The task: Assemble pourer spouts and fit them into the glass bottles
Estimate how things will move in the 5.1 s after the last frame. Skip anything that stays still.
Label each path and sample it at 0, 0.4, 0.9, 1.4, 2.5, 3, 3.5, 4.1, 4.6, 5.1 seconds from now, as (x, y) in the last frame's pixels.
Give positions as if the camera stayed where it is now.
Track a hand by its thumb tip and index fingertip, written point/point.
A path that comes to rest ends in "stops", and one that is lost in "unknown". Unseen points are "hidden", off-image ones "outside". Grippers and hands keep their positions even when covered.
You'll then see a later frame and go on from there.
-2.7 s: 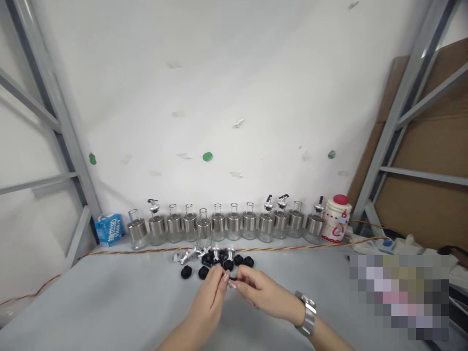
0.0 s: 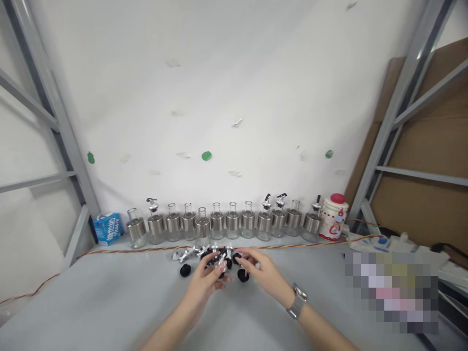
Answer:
assembled silver and black pourer spout: (225, 263) (250, 261) hidden hidden (264, 251) stops
silver pourer spout top: (176, 255) (176, 255) (178, 256) (179, 256) (223, 267) (224, 265) (221, 264) (226, 273) stops
black ribbed stopper: (247, 260) (247, 260) (247, 260) (252, 252) (229, 271) (227, 272) (222, 269) (228, 277) stops
left hand: (224, 264)/(221, 256) (230, 272)/(226, 262) (199, 254)/(199, 250) (179, 253)/(177, 248) (223, 262)/(227, 254) (236, 281)/(231, 259) (229, 270)/(225, 254) (233, 287)/(231, 260) (232, 287)/(231, 260) (233, 290)/(234, 263)
right hand: (242, 258)/(236, 251) (249, 247)/(249, 258) (253, 253)/(249, 247) (251, 251)/(250, 251) (235, 278)/(230, 271) (238, 279)/(228, 274) (231, 281)/(230, 269) (235, 284)/(234, 287) (238, 283)/(237, 290) (239, 282)/(238, 292)

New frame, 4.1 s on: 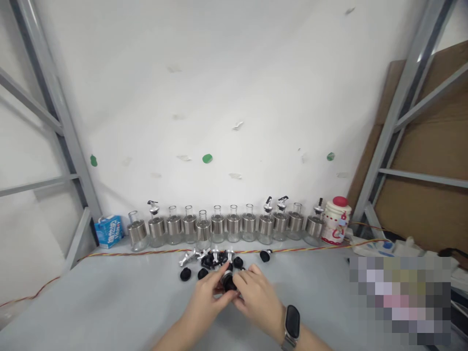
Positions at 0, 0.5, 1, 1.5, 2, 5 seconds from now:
black ribbed stopper: (229, 282) (230, 281) (232, 284) (230, 283) (231, 280) (218, 264)
left hand: (234, 292)/(231, 264) (233, 292)/(232, 264) (234, 295)/(235, 267) (235, 293)/(232, 260) (232, 288)/(225, 253) (225, 266)/(222, 256)
right hand: (236, 288)/(235, 292) (239, 287)/(238, 295) (240, 287)/(239, 297) (235, 287)/(237, 294) (236, 286)/(232, 280) unknown

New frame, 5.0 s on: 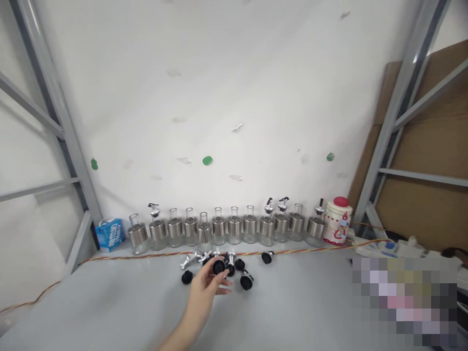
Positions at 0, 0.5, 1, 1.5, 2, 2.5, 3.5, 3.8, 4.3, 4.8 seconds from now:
black ribbed stopper: (219, 266) (221, 269) (222, 272) (229, 283) (228, 286) (230, 288) (235, 291) (234, 281) hidden hidden
left hand: (226, 269)/(223, 259) (229, 273)/(226, 263) (230, 276)/(225, 260) (229, 291)/(227, 263) (223, 279)/(229, 292) (231, 287)/(233, 308) (229, 287)/(230, 306) (222, 272)/(230, 297) (220, 272)/(229, 282) (220, 266)/(227, 267)

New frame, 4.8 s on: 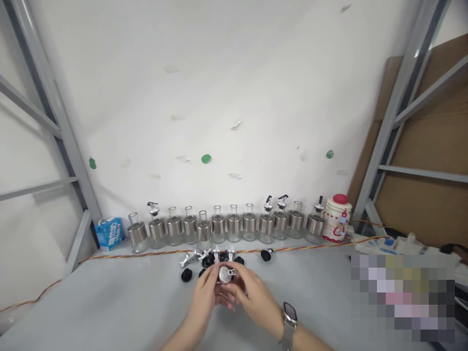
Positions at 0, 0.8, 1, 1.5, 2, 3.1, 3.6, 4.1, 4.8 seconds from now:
silver pourer spout top: (226, 274) (195, 255) (189, 254) (170, 251) (174, 248) (181, 250) (188, 251) (211, 268) (216, 274)
left hand: (219, 263)/(227, 264) (197, 252)/(196, 250) (188, 247)/(191, 248) (168, 245)/(173, 246) (171, 244)/(172, 246) (178, 243)/(184, 245) (185, 243)/(191, 246) (208, 253)/(219, 268) (216, 258)/(219, 268)
right hand: (230, 282)/(226, 265) (239, 278)/(234, 273) (243, 270)/(235, 266) (215, 260)/(208, 259) (225, 251)/(219, 252) (224, 257)/(218, 258) (238, 238)/(238, 238) (242, 255)/(241, 256) (235, 263)/(233, 265)

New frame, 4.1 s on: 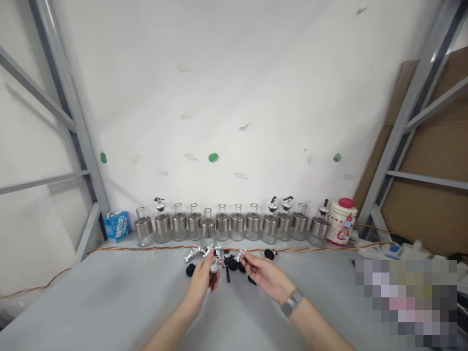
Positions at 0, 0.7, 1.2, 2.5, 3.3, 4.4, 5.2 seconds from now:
silver pourer spout top: (215, 264) (220, 270) (226, 272) (214, 256) (214, 258) (226, 275) (229, 279)
left hand: (213, 249)/(223, 264) (220, 255)/(222, 265) (226, 264)/(228, 274) (217, 251)/(212, 267) (223, 259)/(219, 260) (235, 275)/(232, 284) (236, 282)/(233, 276)
right hand: (246, 253)/(245, 254) (239, 261)/(237, 262) (232, 265)/(236, 265) (235, 266)/(233, 268) (234, 275)/(230, 272) (233, 264)/(229, 264) (241, 270)/(244, 277)

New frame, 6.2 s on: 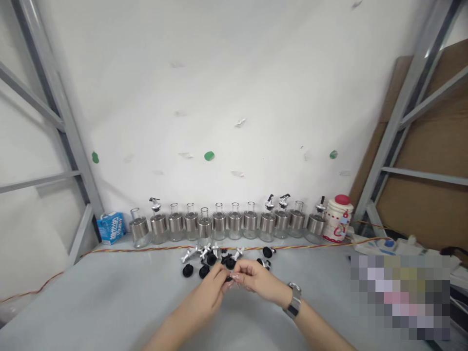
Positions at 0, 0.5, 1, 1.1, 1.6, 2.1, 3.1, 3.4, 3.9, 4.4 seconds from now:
silver pourer spout top: (229, 280) (231, 286) (230, 289) (229, 290) (228, 289) (223, 286) (229, 286) (262, 254) (281, 256) (281, 256)
black ribbed stopper: hidden hidden (223, 298) (223, 299) (222, 298) (217, 295) (224, 294) (266, 265) (286, 263) (286, 263)
thin black spout lever: (230, 278) (235, 276) (234, 278) (234, 277) (233, 276) (228, 276) (227, 275) (260, 248) (278, 251) (278, 251)
left hand: (230, 283)/(237, 286) (233, 277)/(240, 289) (232, 271)/(234, 293) (232, 271)/(233, 294) (232, 270)/(232, 293) (228, 265)/(226, 290) (222, 258)/(234, 263) (208, 256)/(210, 255) (190, 250)/(191, 250) unknown
right hand: (233, 274)/(239, 280) (235, 265)/(242, 278) (234, 266)/(241, 277) (232, 265)/(241, 277) (232, 266)/(239, 271) (233, 264)/(238, 269) (228, 266)/(231, 275) (259, 240)/(260, 247) (240, 265)/(236, 260) (237, 262)/(238, 265)

